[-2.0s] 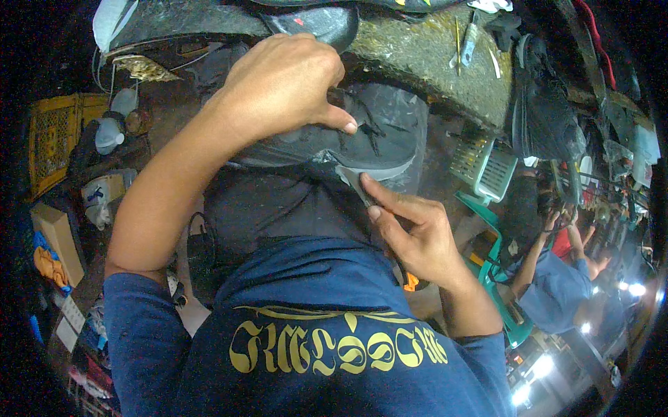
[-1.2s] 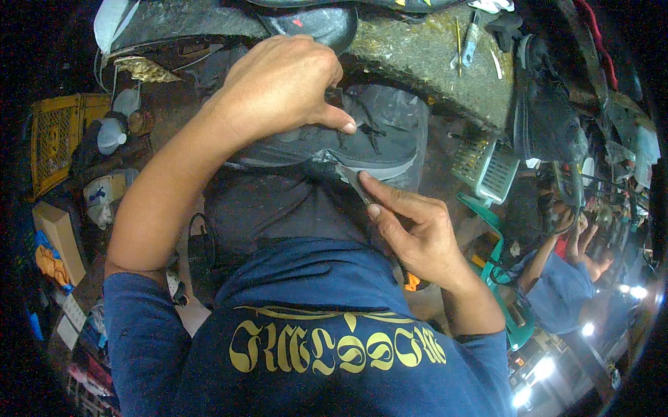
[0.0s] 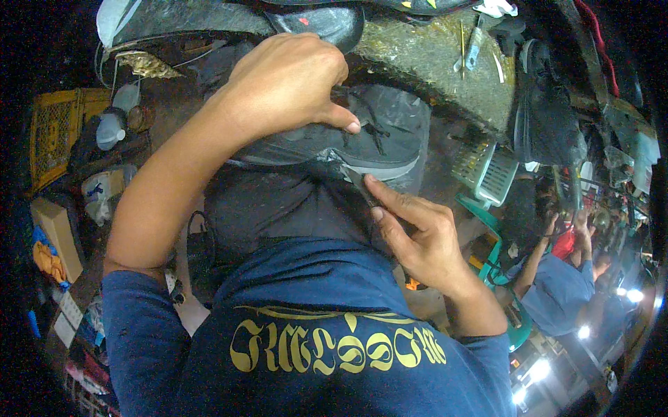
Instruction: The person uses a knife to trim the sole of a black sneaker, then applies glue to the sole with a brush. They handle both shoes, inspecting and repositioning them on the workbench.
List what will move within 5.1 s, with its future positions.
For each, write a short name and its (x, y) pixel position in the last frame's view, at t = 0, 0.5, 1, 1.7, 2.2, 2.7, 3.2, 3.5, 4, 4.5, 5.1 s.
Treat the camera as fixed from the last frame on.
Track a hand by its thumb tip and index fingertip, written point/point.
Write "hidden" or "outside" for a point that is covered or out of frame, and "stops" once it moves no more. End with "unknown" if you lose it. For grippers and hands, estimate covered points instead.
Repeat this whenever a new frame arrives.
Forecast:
black sneaker with grey sole edge: (326, 142) (326, 142) (326, 142) (326, 141) (325, 140) (326, 139) (326, 139) (326, 140) (321, 131) (344, 121) (347, 116)
orange and black utility knife: (387, 229) (385, 225) (388, 227) (392, 225) (394, 224) (392, 216) (395, 217) (397, 220) (434, 214) (404, 176) (406, 171)
left hand: (344, 124)/(314, 90) (343, 125)/(317, 89) (345, 126)/(317, 89) (344, 127)/(317, 89) (341, 122)/(316, 87) (344, 125)/(316, 89) (344, 125)/(315, 90) (343, 125)/(314, 89) (349, 110)/(327, 73) (319, 165)/(337, 143) (328, 134)/(328, 126)
right hand: (381, 216)/(370, 181) (381, 213)/(369, 175) (381, 213)/(368, 179) (383, 212)/(370, 182) (382, 213)/(371, 182) (379, 205)/(368, 174) (383, 204)/(369, 175) (385, 206)/(370, 177) (434, 193)/(426, 148) (412, 143)/(396, 127) unknown

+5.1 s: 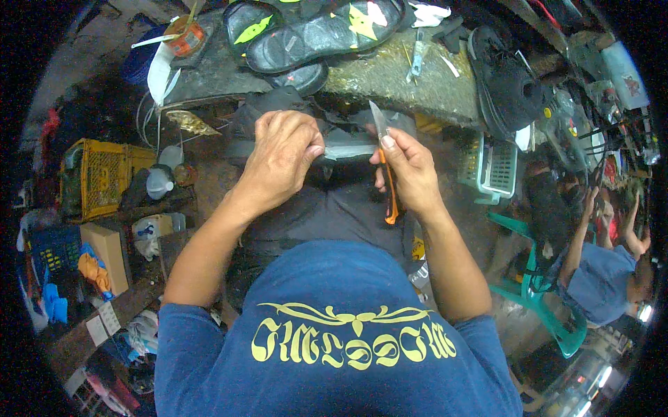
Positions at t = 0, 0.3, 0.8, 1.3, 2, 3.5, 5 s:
black sneaker with grey sole edge: (326, 133) (321, 129) (321, 126) (309, 133) (315, 137) stops
orange and black utility knife: (387, 169) (386, 165) (387, 165) (390, 166) (391, 168) (389, 169) (398, 181)
left hand: (316, 148)/(313, 142) (322, 170)/(314, 155) (328, 152)/(324, 147) (300, 154)/(295, 149) (313, 147)/(309, 134) (306, 170)/(306, 146) (300, 171)/(306, 97)

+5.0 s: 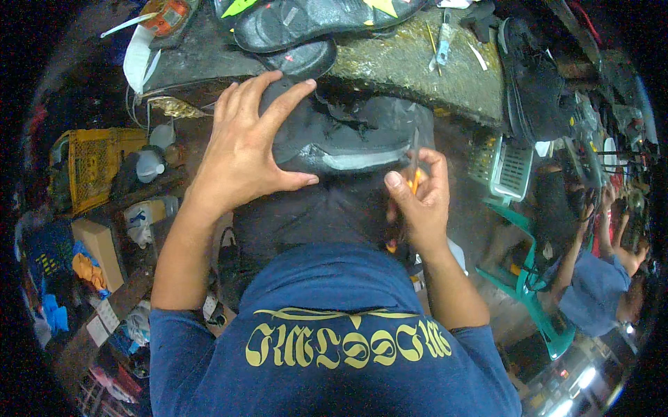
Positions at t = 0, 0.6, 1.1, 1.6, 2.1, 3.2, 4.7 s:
black sneaker with grey sole edge: (322, 133) (360, 134) (281, 182) (231, 252) (237, 260) (239, 274) (252, 259)
orange and black utility knife: (411, 186) (439, 154) (429, 149) (428, 169) (343, 309) (333, 340) (335, 317)
left hand: (299, 170)/(309, 85) (396, 241)/(372, 160) (206, 96)/(196, 69) (110, 200)/(125, 152) (124, 204)/(144, 156) (116, 239)/(159, 171) (134, 212)/(172, 159)
right hand: (388, 176)/(407, 156) (390, 150)/(416, 108) (416, 120)/(415, 109) (405, 169)/(419, 143) (335, 311)/(316, 249) (330, 342)/(313, 295) (333, 315)/(316, 273)

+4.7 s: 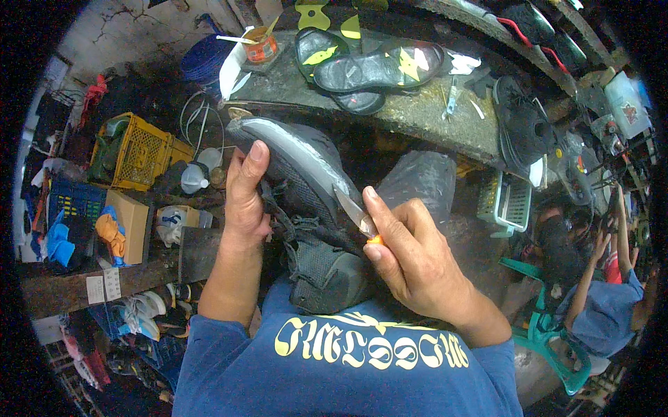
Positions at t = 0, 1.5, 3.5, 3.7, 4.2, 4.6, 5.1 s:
black sneaker with grey sole edge: (311, 212) (310, 212) (326, 209) (321, 210) (295, 214) stops
orange and black utility knife: (375, 240) (371, 231) (464, 177) (457, 180) (417, 166) (491, 130) (469, 185)
left hand: (243, 143)/(276, 129) (255, 150)/(272, 124) (263, 136)/(282, 113) (259, 138)/(306, 122) (239, 151)/(290, 134) (228, 146)/(282, 128) (228, 146)/(278, 132)
right hand: (372, 246)/(369, 191) (365, 239)/(367, 182) (447, 165)/(449, 140) (441, 166)/(441, 176) (411, 184)/(418, 174) (489, 140)/(495, 139) (467, 194)/(469, 170)

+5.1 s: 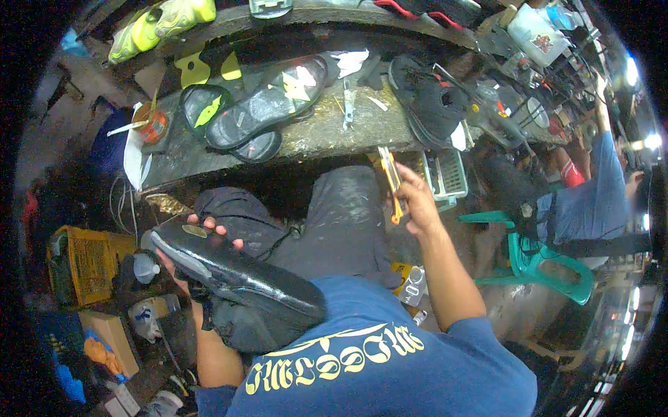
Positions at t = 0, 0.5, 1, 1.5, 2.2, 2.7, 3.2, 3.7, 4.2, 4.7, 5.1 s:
black sneaker with grey sole edge: (240, 287) (253, 290) (239, 285) (218, 261) (242, 247) (465, 110) (385, 189) (368, 187) (371, 189) (377, 187) (386, 187)
orange and black utility knife: (392, 186) (382, 239) (371, 103) stops
black loose sole with yellow and pink patches: (267, 104) (267, 104) (267, 104) (267, 104) (267, 104) (267, 104) (267, 104) (267, 104) (267, 104) (303, 127) (305, 136)
left hand: (157, 247)/(194, 216) (168, 245)/(206, 214) (150, 248)/(187, 207) (100, 259)/(108, 173) (132, 245)/(138, 190) (138, 232)/(157, 249) (182, 210)/(195, 214) (168, 207)/(181, 217) (199, 117)/(200, 122) (269, 140)/(273, 142) (296, 179)/(290, 176)
right hand: (396, 190)/(389, 165) (384, 255)/(389, 230) (380, 105)/(390, 93) (341, 210)/(285, 235) (324, 229)/(288, 239) (471, 186)/(437, 157) (398, 243)/(358, 219) (393, 244)/(347, 222) (393, 243)/(345, 219) (394, 246)/(346, 219) (399, 245)/(353, 218)

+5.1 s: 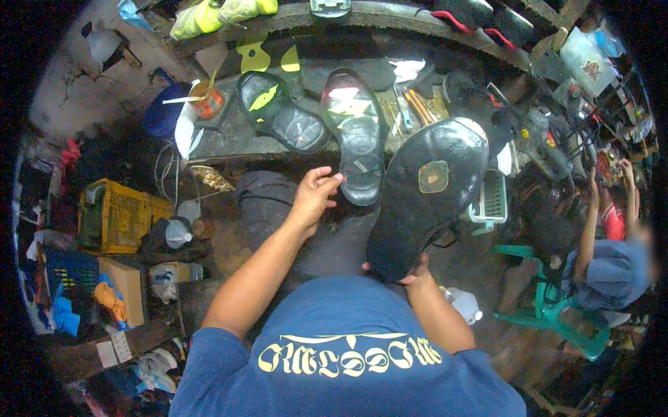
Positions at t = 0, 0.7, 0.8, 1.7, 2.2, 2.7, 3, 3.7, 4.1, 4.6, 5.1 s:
black sneaker with grey sole edge: (426, 198) (474, 165) (468, 165) (400, 171) (407, 184) (445, 194) (483, 177) (422, 173) (315, 177) (267, 189) (325, 194)
black loose sole with yellow and pink patches: (355, 136) (369, 155) (372, 181) (333, 162) (344, 170) (353, 192) (343, 181) (360, 106) stops
left hand: (339, 175)/(335, 172) (381, 181)/(385, 174) (384, 196)/(390, 188) (341, 181)/(381, 165) (363, 207)/(360, 165) (317, 147)/(323, 125) (294, 125)/(313, 105) (337, 129)/(346, 113) (267, 147)/(263, 141) (218, 159)/(215, 133) (290, 133)/(298, 119)
right hand: (427, 258)/(388, 224) (475, 248)/(464, 216) (467, 250)/(462, 218) (440, 252)/(435, 234) (453, 252)/(442, 234) (456, 253)/(443, 231) (478, 247)/(466, 219) (437, 248)/(432, 221) (386, 245)/(405, 207) (431, 248)/(436, 248) (419, 249)/(404, 236)

